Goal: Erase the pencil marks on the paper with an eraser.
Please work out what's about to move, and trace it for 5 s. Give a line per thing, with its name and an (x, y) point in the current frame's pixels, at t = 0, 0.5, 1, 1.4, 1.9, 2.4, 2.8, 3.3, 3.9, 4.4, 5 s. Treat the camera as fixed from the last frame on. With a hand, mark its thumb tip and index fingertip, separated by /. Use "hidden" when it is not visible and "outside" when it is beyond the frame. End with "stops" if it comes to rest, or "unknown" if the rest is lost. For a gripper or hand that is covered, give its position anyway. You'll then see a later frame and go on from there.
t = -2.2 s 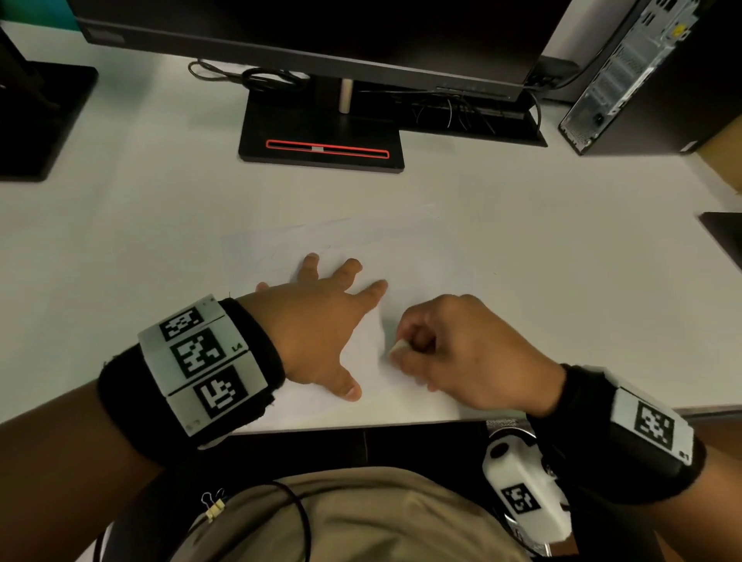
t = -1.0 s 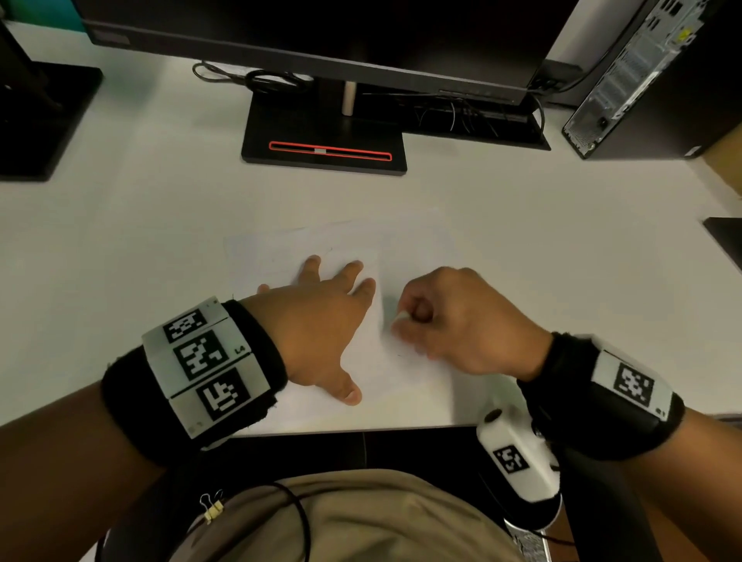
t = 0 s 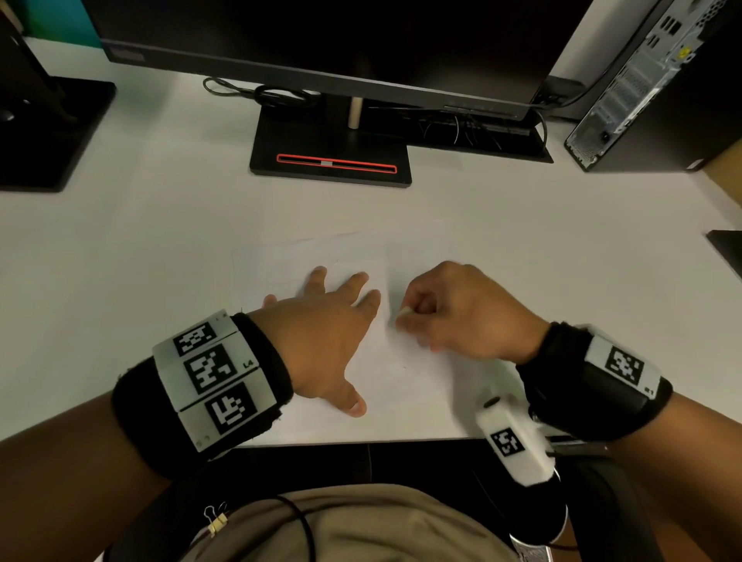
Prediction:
small white eraser: (403, 313) (393, 318) (408, 287) (391, 309) (405, 279) (395, 287) (407, 265) (386, 279) (382, 275) (405, 246) (409, 242)
left hand: (357, 415)/(371, 296) (356, 415)/(371, 297) (356, 414)/(357, 288) stops
right hand: (405, 314)/(416, 327) (393, 321)/(407, 330) (407, 291)/(417, 301) (392, 313)/(405, 322) (406, 284)/(413, 293) (393, 291)/(404, 300) (407, 268)/(414, 275) (384, 284)/(397, 289) (377, 280)/(388, 285) (406, 251)/(412, 257) (411, 248)/(416, 254)

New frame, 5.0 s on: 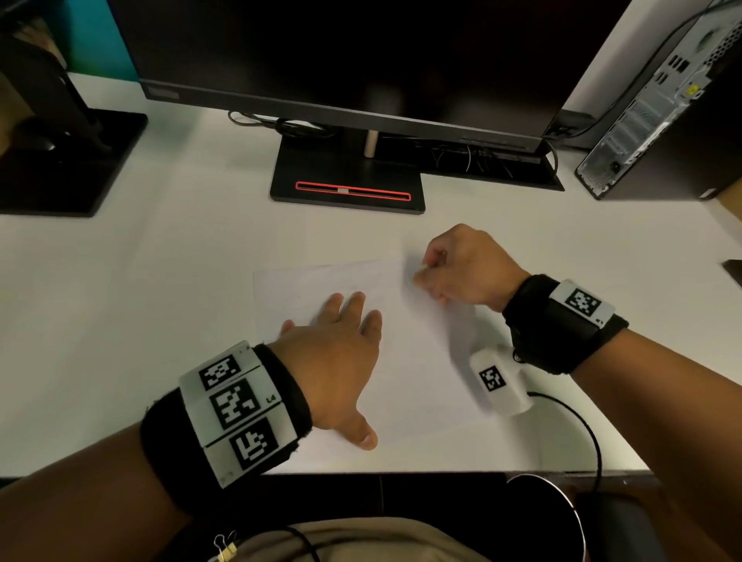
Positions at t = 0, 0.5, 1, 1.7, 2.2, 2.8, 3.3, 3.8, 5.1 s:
small white eraser: (423, 269) (407, 276) (409, 269) (403, 267) (388, 280) (388, 288) (394, 286) (396, 274) (388, 341)
left hand: (366, 444)/(374, 311) (367, 442)/(376, 310) (338, 420)/(369, 300) (338, 421)/(369, 299) (338, 422)/(367, 300) (340, 420)/(367, 299) (339, 421)/(350, 291) (339, 421)/(341, 290) (343, 420)/(360, 293)
right hand: (424, 274)/(430, 281) (407, 283)/(415, 288) (413, 275)/(416, 279) (407, 270)/(412, 277) (391, 284)/(399, 290) (387, 289)/(398, 297) (393, 289)/(405, 293) (397, 278)/(409, 282) (390, 339)/(401, 346)

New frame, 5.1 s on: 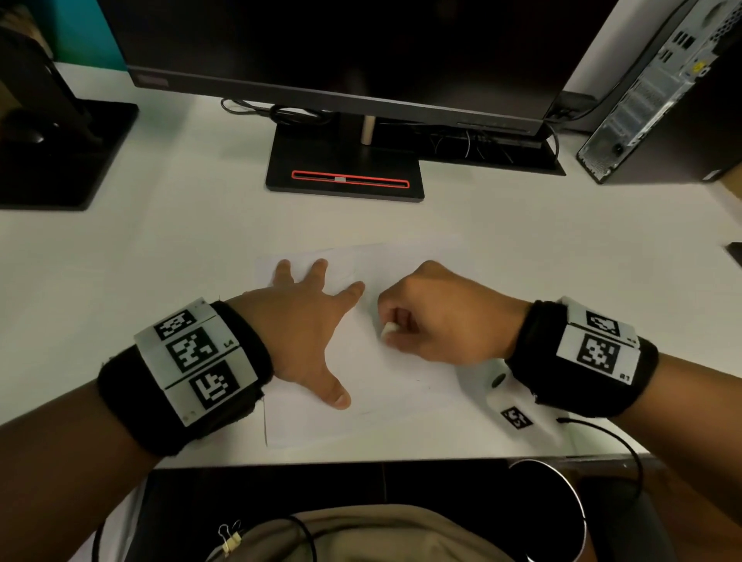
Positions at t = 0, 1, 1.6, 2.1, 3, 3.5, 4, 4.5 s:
small white eraser: (388, 330) (401, 351) (407, 358) (403, 381) (405, 381) (428, 361) (455, 336) (447, 308)
left hand: (345, 409)/(359, 282) (348, 405)/(357, 281) (351, 404)/(356, 280) (354, 402)/(356, 278) (358, 398)/(355, 276) (360, 397)/(353, 274) (361, 395)/(352, 273) (338, 414)/(353, 276)
right hand: (391, 329)/(403, 335) (402, 351)/(413, 360) (409, 358)/(424, 365) (404, 377)/(425, 385) (406, 380)/(424, 388) (427, 364)/(446, 373) (454, 339)/(470, 349) (445, 306)/(446, 306)

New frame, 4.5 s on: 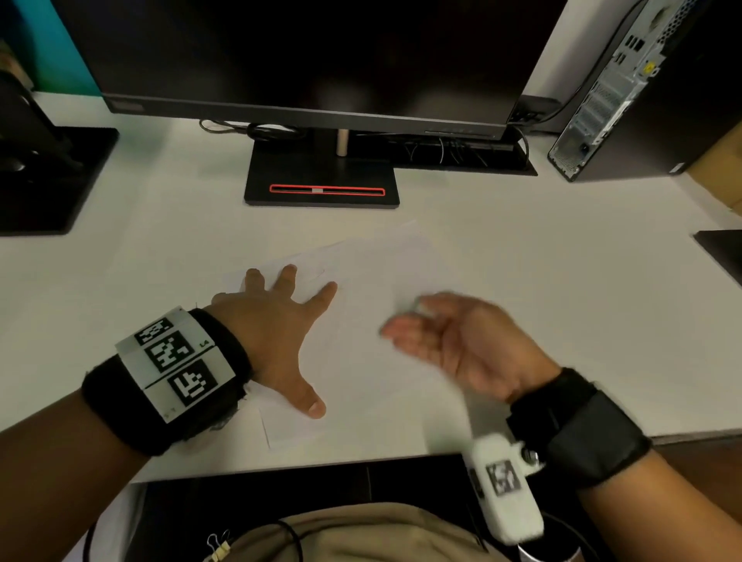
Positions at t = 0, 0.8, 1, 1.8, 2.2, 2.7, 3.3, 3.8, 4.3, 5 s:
small white eraser: (422, 308) (366, 357) (457, 270) (376, 314) (466, 266) (449, 317) (415, 349) (410, 285) (435, 245) (394, 318)
white sheet of paper: (352, 330) (370, 348) (368, 347) (370, 358) (370, 361) (364, 362) (363, 362) (363, 362) (363, 362) (354, 337)
left hand: (320, 418)/(331, 283) (321, 433)/(339, 286) (316, 438)/(336, 286) (315, 454)/(335, 288) (309, 454)/(329, 290) (296, 458)/(319, 291) (290, 459)/(318, 292) (290, 459)/(318, 292) (288, 457)/(316, 292) (309, 428)/(341, 304)
right hand: (420, 307)/(421, 306) (364, 351)/(368, 354) (453, 272)/(441, 271) (372, 307)/(367, 313) (458, 267)/(456, 272) (442, 315)/(431, 320) (414, 336)/(414, 344) (410, 279)/(389, 294) (433, 240)/(407, 252) (393, 307)/(403, 319)

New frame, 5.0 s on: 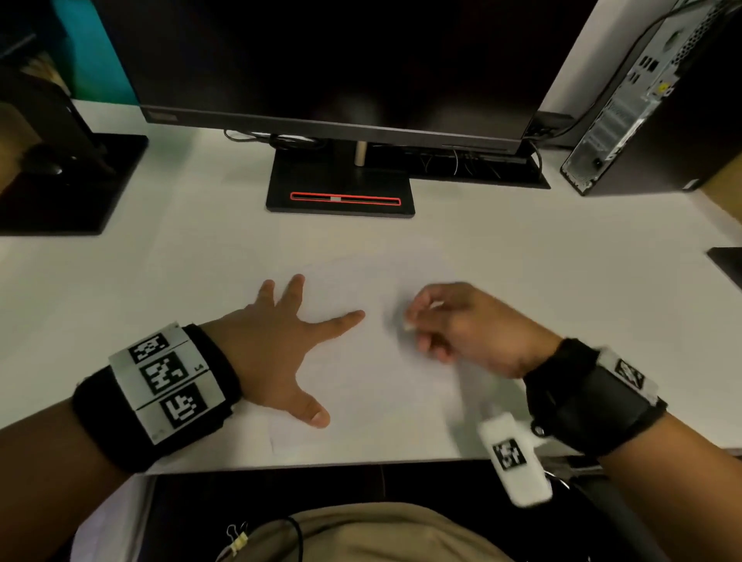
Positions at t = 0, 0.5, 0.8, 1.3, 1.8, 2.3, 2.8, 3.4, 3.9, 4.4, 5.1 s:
left hand: (326, 428)/(358, 309) (329, 437)/(380, 327) (333, 438)/(380, 326) (339, 436)/(379, 322) (341, 435)/(379, 321) (342, 434)/(379, 321) (342, 430)/(378, 318) (339, 434)/(378, 321) (338, 436)/(377, 325) (339, 433)/(376, 318) (339, 434)/(372, 315)
right hand: (409, 314)/(418, 326) (393, 384)/(409, 406) (381, 384)/(411, 413) (393, 364)/(429, 396) (381, 371)/(419, 403) (363, 390)/(400, 420) (367, 367)/(402, 398) (368, 353)/(399, 381) (360, 352)/(390, 379) (359, 392)/(400, 413) (410, 329)/(441, 360)

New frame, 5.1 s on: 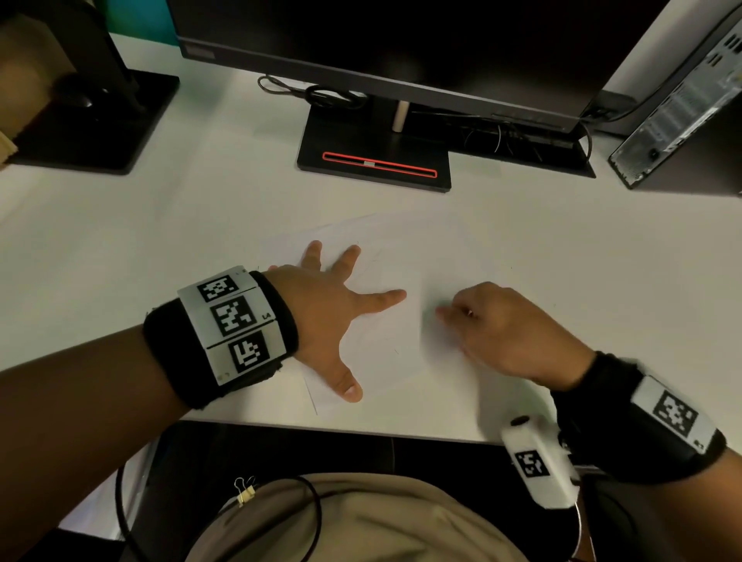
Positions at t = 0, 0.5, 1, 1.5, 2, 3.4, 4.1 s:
small white eraser: hidden (478, 264) (408, 300) hidden hidden hidden hidden
left hand: (357, 402)/(400, 288) (334, 410)/(387, 277) (338, 409)/(371, 271) (341, 410)/(370, 275) (345, 410)/(371, 275) (351, 408)/(376, 275) (350, 407)/(375, 274)
right hand: (438, 306)/(468, 341) (475, 258)/(468, 273) (402, 295)/(397, 311) (382, 331)/(411, 373) (364, 344)/(396, 380) (343, 348)/(380, 383) (345, 325)/(367, 355)

